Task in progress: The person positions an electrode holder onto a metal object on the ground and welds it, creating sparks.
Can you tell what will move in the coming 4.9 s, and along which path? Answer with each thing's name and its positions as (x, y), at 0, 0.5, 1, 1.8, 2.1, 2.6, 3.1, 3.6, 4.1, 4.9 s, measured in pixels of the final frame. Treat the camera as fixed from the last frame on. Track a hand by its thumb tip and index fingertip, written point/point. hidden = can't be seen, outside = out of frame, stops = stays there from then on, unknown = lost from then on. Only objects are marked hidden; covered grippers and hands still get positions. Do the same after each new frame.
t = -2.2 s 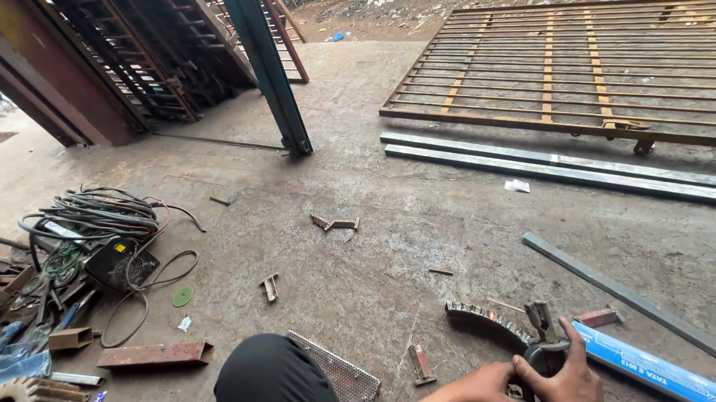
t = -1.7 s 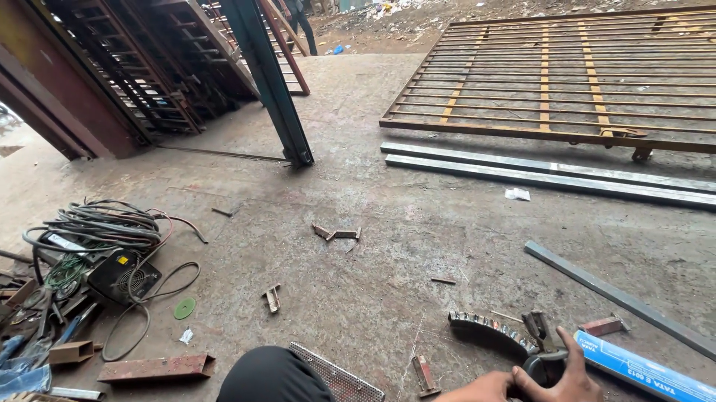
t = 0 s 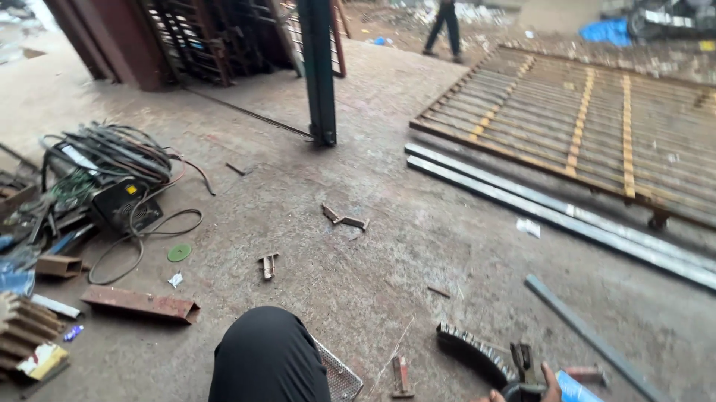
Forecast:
black welding electrode holder: (521, 390) (517, 384) (512, 378) (535, 399) stops

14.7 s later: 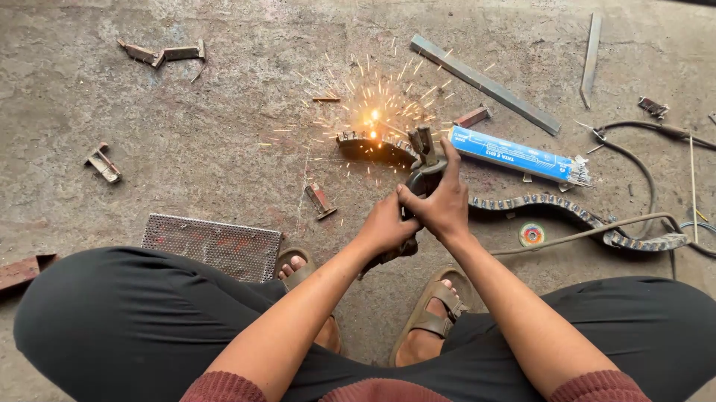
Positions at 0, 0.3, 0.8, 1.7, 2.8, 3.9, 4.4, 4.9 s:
black welding electrode holder: (425, 178) (422, 176) (421, 177) (422, 175) (423, 175) (425, 177) (424, 168) (413, 147)
left hand: (418, 220)/(407, 197) (418, 219)/(407, 194) (418, 220)/(407, 195) (417, 219)/(406, 194) (420, 218)/(408, 194) (419, 218)/(408, 196) (412, 201)/(405, 191) (401, 177)/(394, 163)
right hand: (400, 188)/(443, 136) (399, 188)/(441, 136) (397, 189)/(438, 137) (398, 187)/(441, 135) (400, 188)/(442, 136) (400, 188)/(445, 137) (403, 174)/(453, 129) (411, 187)/(432, 151)

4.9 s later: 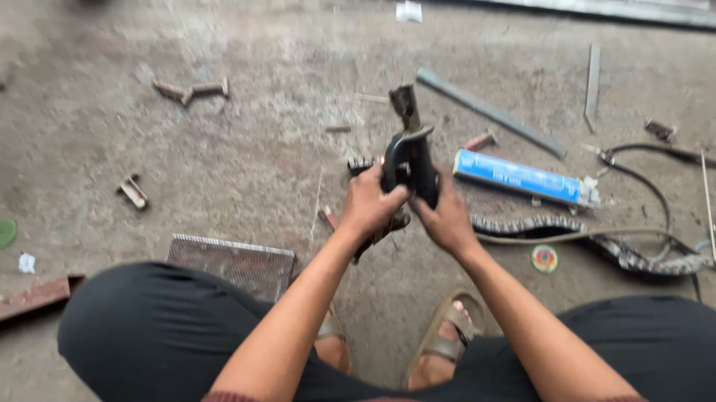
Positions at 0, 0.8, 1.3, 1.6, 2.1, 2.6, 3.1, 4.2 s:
left hand: (403, 188)/(397, 175) (411, 192)/(403, 191) stops
right hand: (413, 198)/(432, 164) (409, 194)/(437, 149) stops

